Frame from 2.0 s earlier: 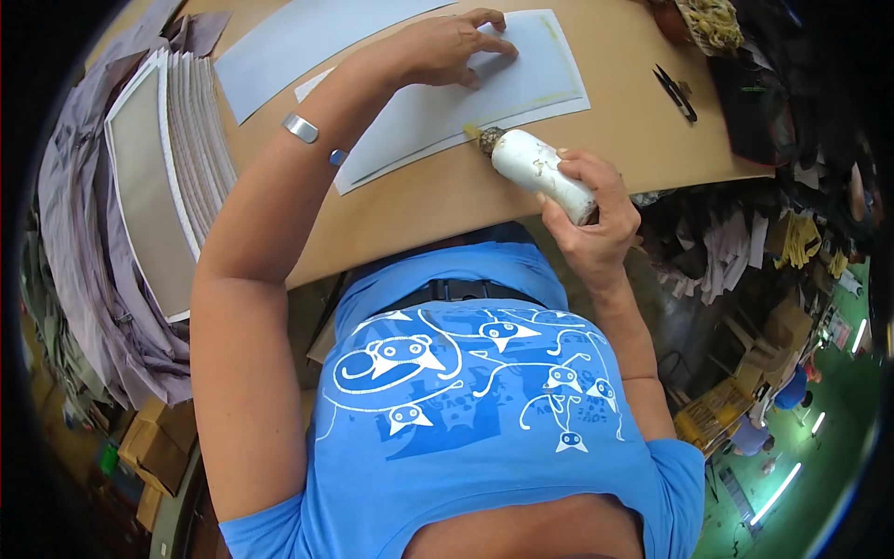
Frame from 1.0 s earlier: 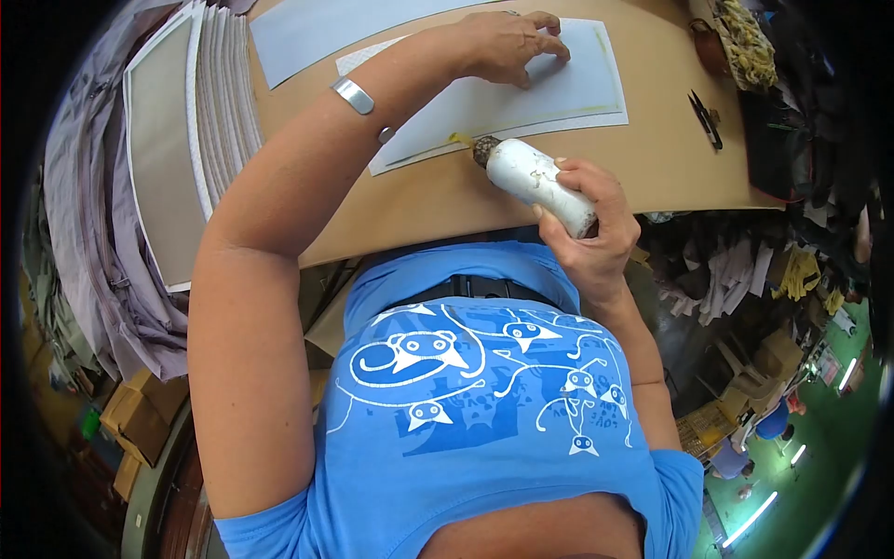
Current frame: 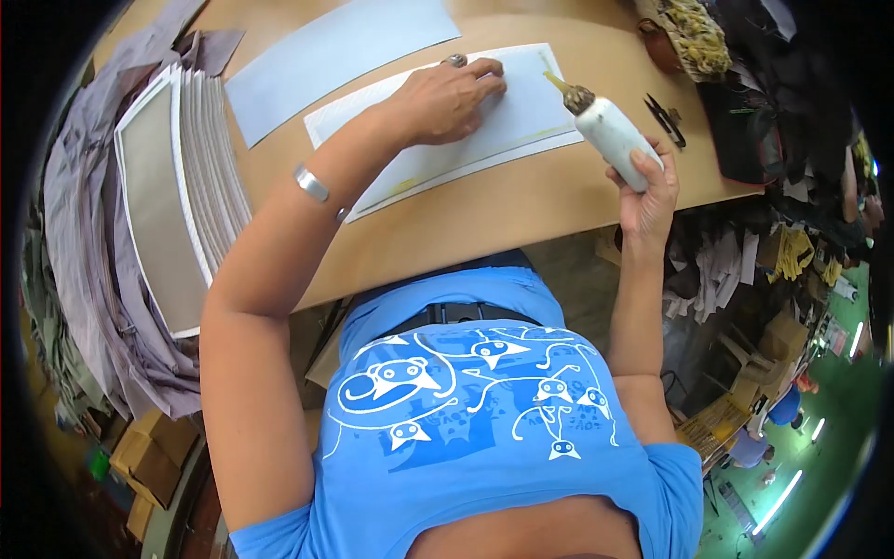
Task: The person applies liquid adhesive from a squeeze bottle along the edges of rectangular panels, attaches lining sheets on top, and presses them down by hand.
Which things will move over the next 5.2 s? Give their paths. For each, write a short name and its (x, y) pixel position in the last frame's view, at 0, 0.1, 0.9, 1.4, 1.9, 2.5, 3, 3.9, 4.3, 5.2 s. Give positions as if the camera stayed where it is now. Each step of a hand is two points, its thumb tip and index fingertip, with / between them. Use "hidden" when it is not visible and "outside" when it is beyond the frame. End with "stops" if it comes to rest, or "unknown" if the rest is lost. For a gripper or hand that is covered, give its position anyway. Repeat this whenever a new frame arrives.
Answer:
white glue squeeze bottle: (613, 137) (615, 118) (566, 95) (573, 93) (522, 103) (457, 116) (446, 118) (436, 119) (364, 136) (398, 198)
grey panel with pale blue back: (468, 144) (467, 143) (441, 135) stops
left hand: (471, 114)/(495, 87) (472, 118)/(495, 89) (467, 121)/(492, 94) (337, 133)/(344, 115) (338, 149)/(341, 122) (331, 148)/(332, 123) (326, 154)/(331, 126) (323, 151)/(308, 121) (297, 157)/(302, 124) (294, 165)/(304, 125)
right hand: (636, 150)/(645, 137) (628, 127)/(643, 118) (573, 110)/(596, 88) (575, 109)/(599, 87) (529, 123)/(549, 92) (466, 139)/(477, 103) (457, 141)/(467, 103) (447, 135)/(451, 99) (385, 148)/(371, 115) (424, 211)/(403, 179)

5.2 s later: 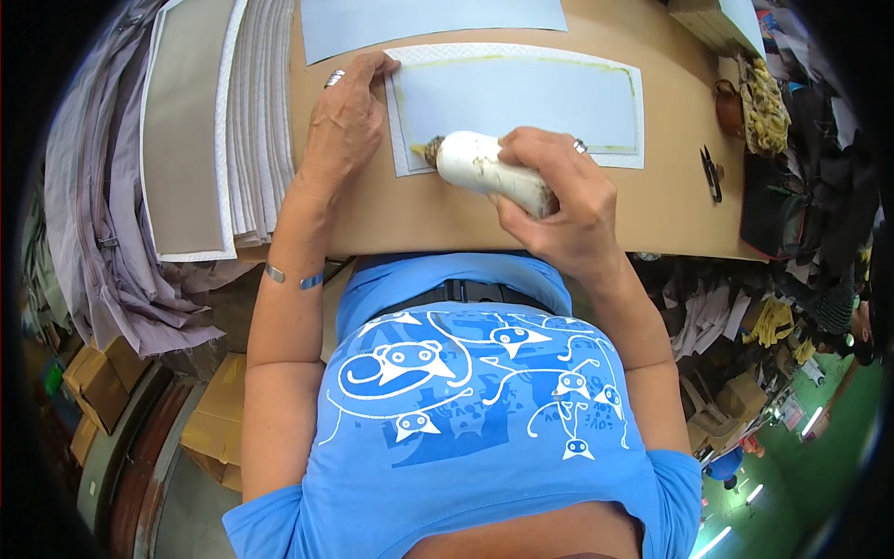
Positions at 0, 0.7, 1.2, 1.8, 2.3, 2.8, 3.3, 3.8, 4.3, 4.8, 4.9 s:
white glue squeeze bottle: (489, 170) (521, 198) (563, 169) (655, 171) (702, 168) stops
left hand: (358, 97)/(385, 59) (360, 95)/(387, 60) (375, 89)/(390, 61) (377, 91)/(394, 60) (389, 68)/(386, 38) (402, 140)/(390, 112) (410, 135)/(420, 121) (398, 120)/(401, 107) (387, 112)/(378, 104) (401, 90)/(378, 93) (397, 85)/(375, 86)
right hand: (507, 191)/(507, 153) (536, 223)/(545, 189) (575, 198)/(587, 166) (659, 191)/(684, 173) (703, 186)/(722, 182) (666, 171)/(672, 157) (653, 160)/(660, 141) (651, 151)/(665, 128) (678, 133)/(707, 111) (657, 111)/(665, 87) (651, 108)/(658, 84)

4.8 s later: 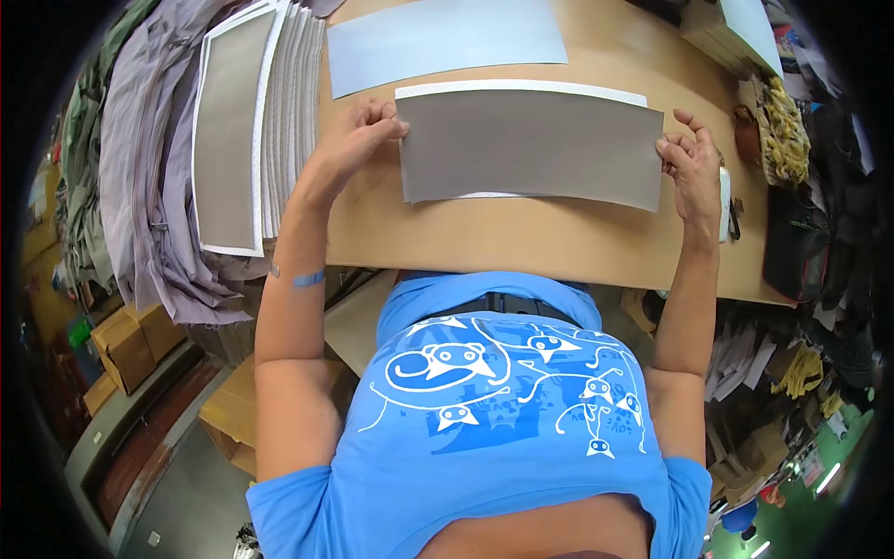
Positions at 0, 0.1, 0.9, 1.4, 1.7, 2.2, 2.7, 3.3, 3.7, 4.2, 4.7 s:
left hand: (404, 127)/(385, 129) (403, 121)/(385, 121) (407, 122)/(391, 129) (404, 122)/(392, 127) (406, 124)/(390, 126) (407, 123)/(391, 129) (409, 123)/(392, 127) (405, 125)/(390, 125) (467, 148)/(466, 95) (497, 169)/(499, 107) (501, 170)/(497, 109)
right hand: (658, 141)/(670, 114) (653, 138)/(665, 112) (646, 127)/(654, 99) (644, 127)/(655, 99) (644, 126)/(658, 99) stops

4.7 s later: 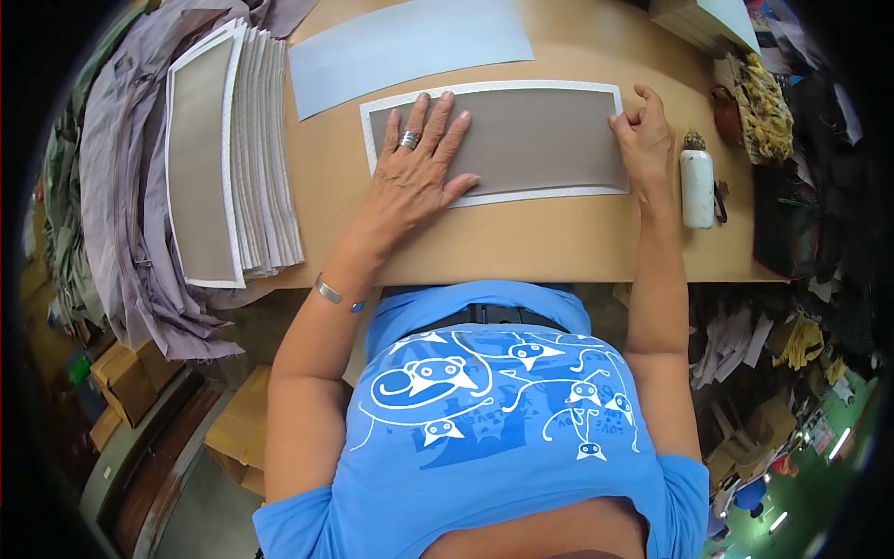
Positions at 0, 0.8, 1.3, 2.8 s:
left hand: (474, 177)/(464, 115) (472, 177)/(472, 118) (472, 179)/(471, 118) (439, 196)/(411, 114)
right hand: (618, 117)/(636, 91) (617, 119)/(632, 86) (534, 139)/(549, 87) (553, 134)/(589, 86)

